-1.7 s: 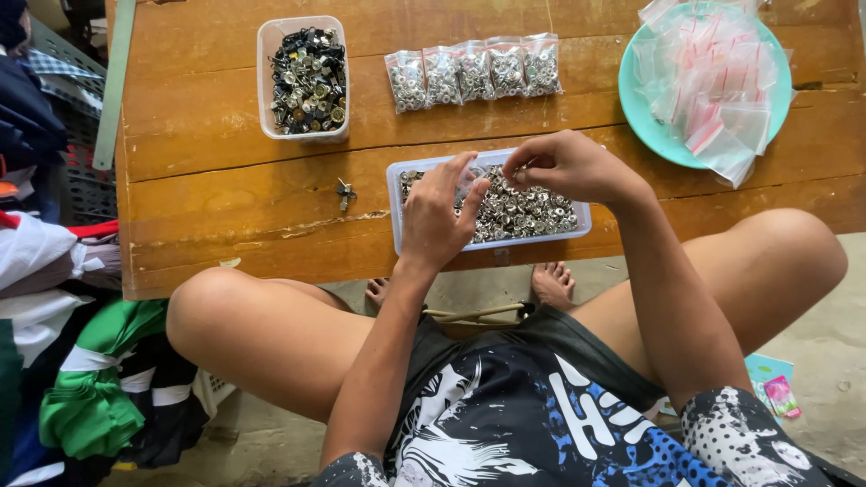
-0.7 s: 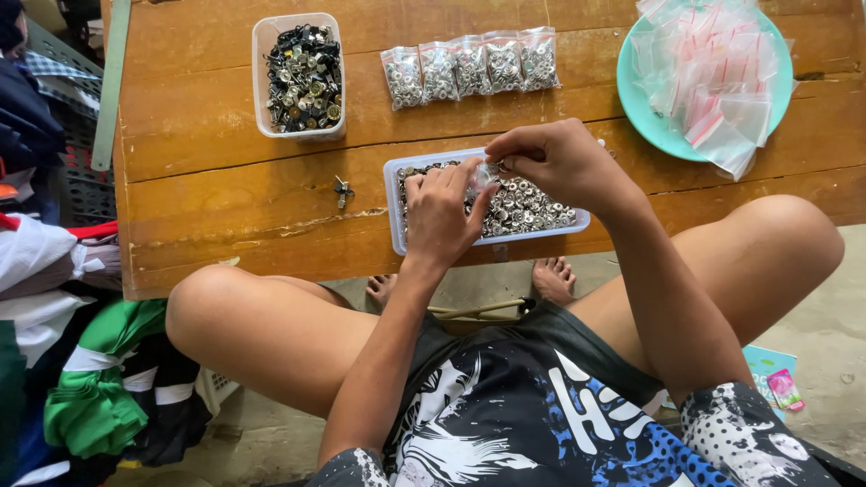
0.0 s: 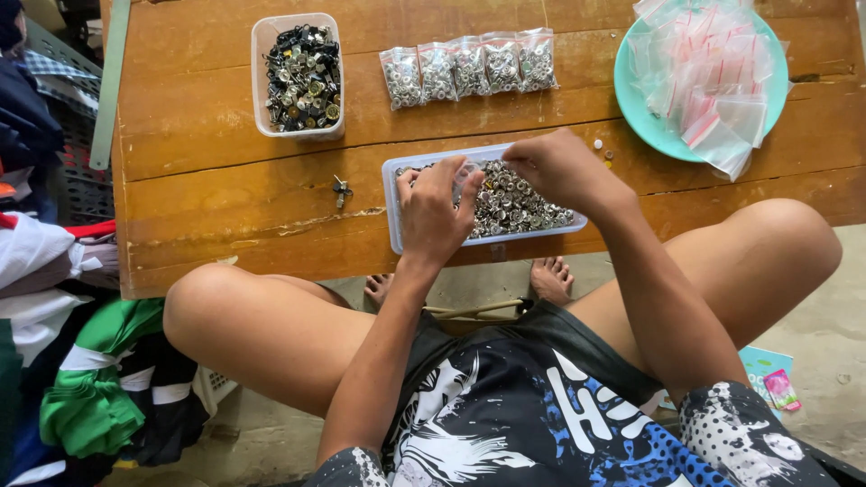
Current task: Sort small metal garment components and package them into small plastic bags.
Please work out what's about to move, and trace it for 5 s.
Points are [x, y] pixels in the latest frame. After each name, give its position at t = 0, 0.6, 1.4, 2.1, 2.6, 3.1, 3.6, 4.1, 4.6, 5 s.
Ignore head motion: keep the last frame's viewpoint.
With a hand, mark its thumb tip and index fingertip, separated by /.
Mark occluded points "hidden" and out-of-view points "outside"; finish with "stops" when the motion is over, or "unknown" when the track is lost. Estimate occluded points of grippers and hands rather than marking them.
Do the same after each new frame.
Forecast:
small clear zip bag: [464, 181] [458, 174] [457, 179] [466, 176] [468, 178] [474, 182] [481, 183] [474, 182] [432, 170] [437, 173]
left hand: [485, 175]/[470, 162] [476, 169]/[465, 157] [477, 173]/[465, 159] [479, 180]/[466, 159] [486, 184]/[473, 161] [489, 191]/[475, 164] [492, 196]/[482, 167] [488, 192]/[479, 170] [440, 166]/[440, 140] [461, 171]/[445, 148]
right hand: [514, 165]/[504, 162] [501, 177]/[498, 173] [592, 125]/[587, 114] [493, 184]/[488, 177] [508, 164]/[487, 157] [528, 170]/[495, 159] [507, 178]/[496, 167] [515, 158]/[500, 151] [493, 190]/[487, 173] [509, 180]/[501, 164]

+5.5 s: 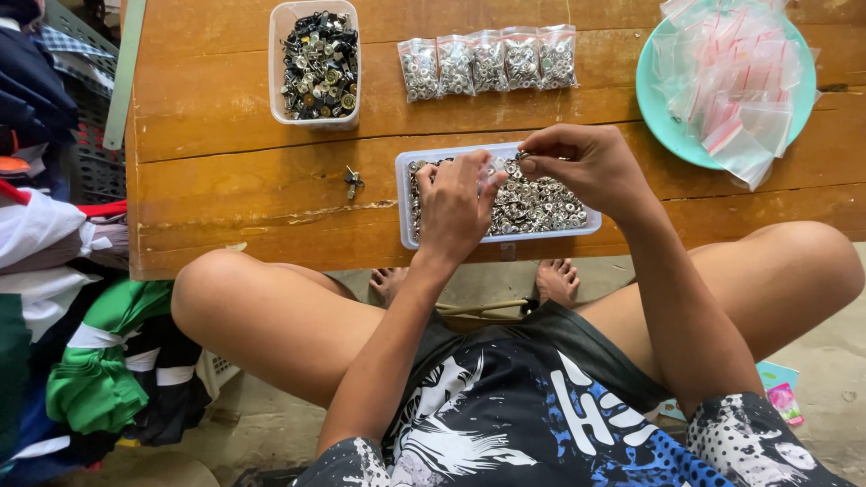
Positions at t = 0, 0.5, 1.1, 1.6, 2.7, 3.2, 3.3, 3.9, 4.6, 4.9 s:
small clear zip bag: [487, 174] [497, 174] [475, 172] [468, 170] [495, 184] [502, 193] [500, 193] [492, 184] [497, 189] [501, 188]
left hand: [509, 180]/[490, 160] [511, 186]/[497, 152] [494, 166]/[478, 159] [499, 170]/[472, 153] [507, 184]/[493, 173] [504, 199]/[501, 179] [503, 198]/[503, 175] [500, 197]/[492, 160] [506, 195]/[505, 172] [510, 194]/[511, 172]
right hand: [525, 166]/[522, 147] [513, 171]/[506, 153] [527, 163]/[522, 157] [519, 174]/[510, 164] [523, 177]/[516, 169] [544, 181]/[511, 169] [545, 182]/[509, 169] [537, 171]/[510, 161] [520, 175]/[503, 163] [518, 180]/[509, 162]

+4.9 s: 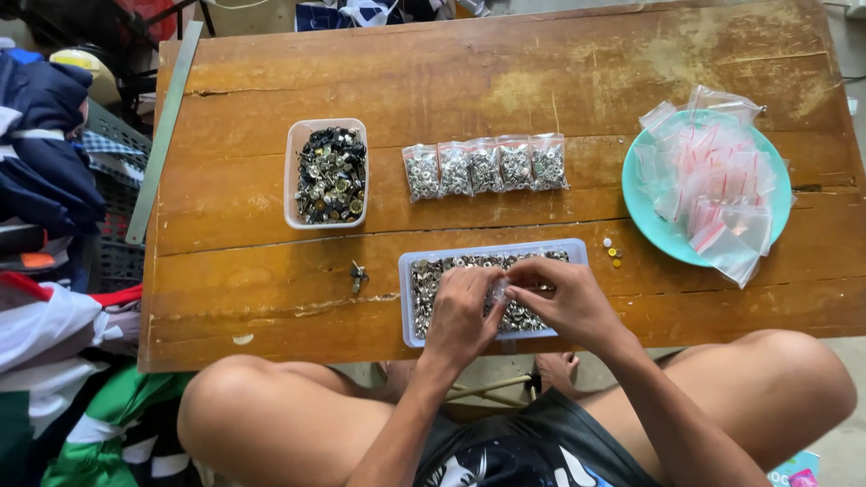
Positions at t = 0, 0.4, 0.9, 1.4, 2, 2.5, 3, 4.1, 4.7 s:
small clear zip bag: [497, 292] [475, 297] [486, 256] [500, 269] [488, 276] [469, 268] [488, 271] stops
left hand: [506, 297]/[505, 278] [497, 294]/[493, 277] [493, 265]/[488, 224] [503, 271]/[496, 225] [504, 300]/[498, 256] [499, 286]/[488, 256] [514, 290]/[490, 264] [519, 287]/[494, 265] [517, 281]/[491, 261]
right hand: [512, 290]/[504, 273] [518, 305]/[514, 277] [528, 270]/[521, 265] [526, 264]/[520, 255] [525, 284]/[517, 269] [525, 272]/[523, 271] [523, 276]/[513, 273] [504, 266]/[493, 256] [502, 269]/[492, 266]

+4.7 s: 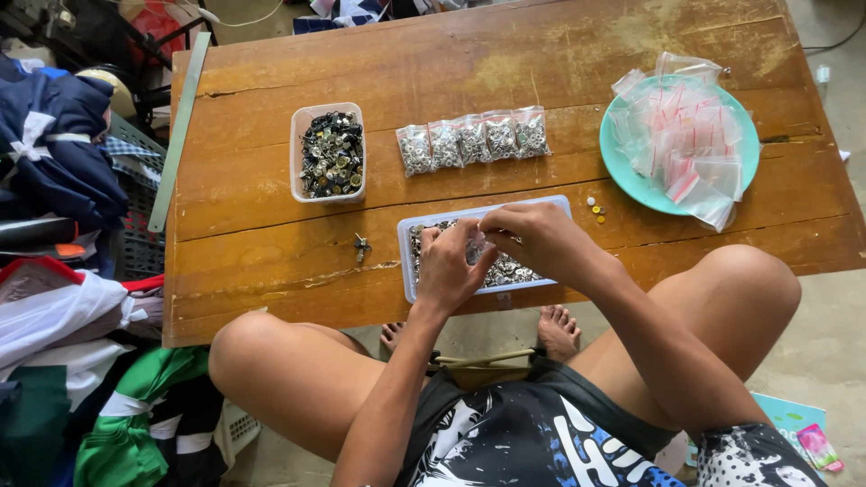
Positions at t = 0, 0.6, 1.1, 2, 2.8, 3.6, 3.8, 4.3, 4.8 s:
right hand: [493, 237]/[483, 234] [494, 227]/[491, 228] [506, 229]/[508, 234] [514, 249]/[513, 244] [516, 243]/[511, 240] [499, 242]/[497, 232] [500, 236]/[492, 227] [499, 245]/[492, 236] [505, 240]/[494, 236]

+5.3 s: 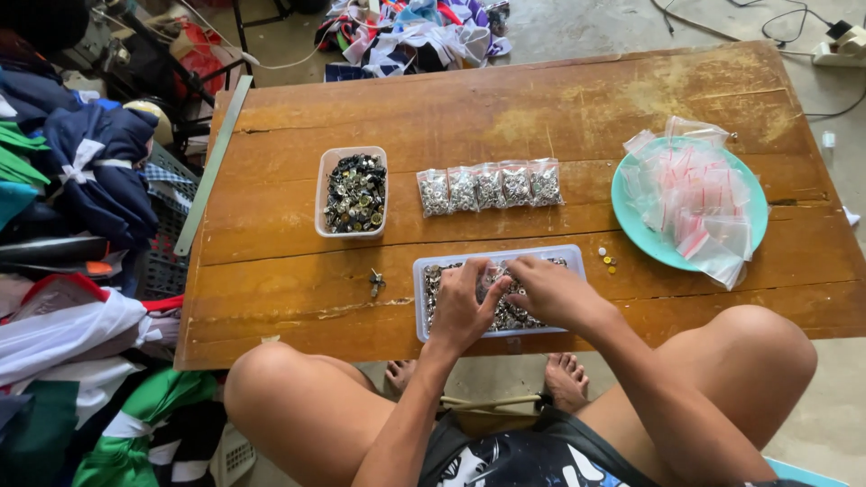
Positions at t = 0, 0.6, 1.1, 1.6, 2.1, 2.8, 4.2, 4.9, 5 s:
small clear zip bag: [490, 280] [488, 278] [491, 277] [492, 275] [490, 277] [492, 278] [436, 265] [477, 275] [481, 274]
left hand: [513, 280]/[495, 274] [511, 280]/[497, 273] [512, 281]/[496, 272] [509, 280]/[494, 271] [510, 281]/[494, 271] [513, 283]/[495, 271] [452, 260]/[430, 240] [496, 275]/[481, 255] [504, 278]/[486, 260]
right hand: [512, 301]/[505, 271] [519, 285]/[516, 282] [523, 280]/[523, 279] [517, 281]/[520, 280] [512, 281]/[511, 276] [523, 261]/[494, 250] [496, 293]/[485, 286] [525, 278]/[515, 273] [522, 278]/[516, 276]

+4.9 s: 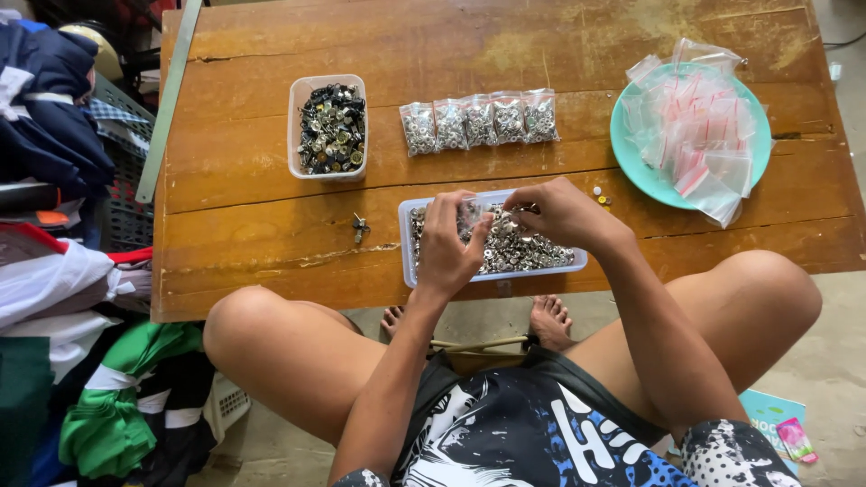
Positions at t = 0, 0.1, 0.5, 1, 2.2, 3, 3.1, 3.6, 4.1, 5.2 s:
left hand: [489, 217]/[473, 195] [498, 219]/[479, 201] [501, 222]/[488, 210] [508, 225]/[483, 197] [507, 223]/[487, 203] [501, 215]/[480, 197] [500, 214]/[478, 196] [501, 214]/[479, 196] [505, 220]/[490, 204] [505, 219]/[490, 202]
right hand: [520, 220]/[510, 214] [517, 220]/[510, 217] [513, 217]/[505, 212] [525, 202]/[489, 189] [503, 203]/[494, 192] [500, 226]/[502, 222] [501, 223]/[503, 219] [506, 218]/[501, 220] [516, 183]/[509, 174] [515, 195]/[509, 185]

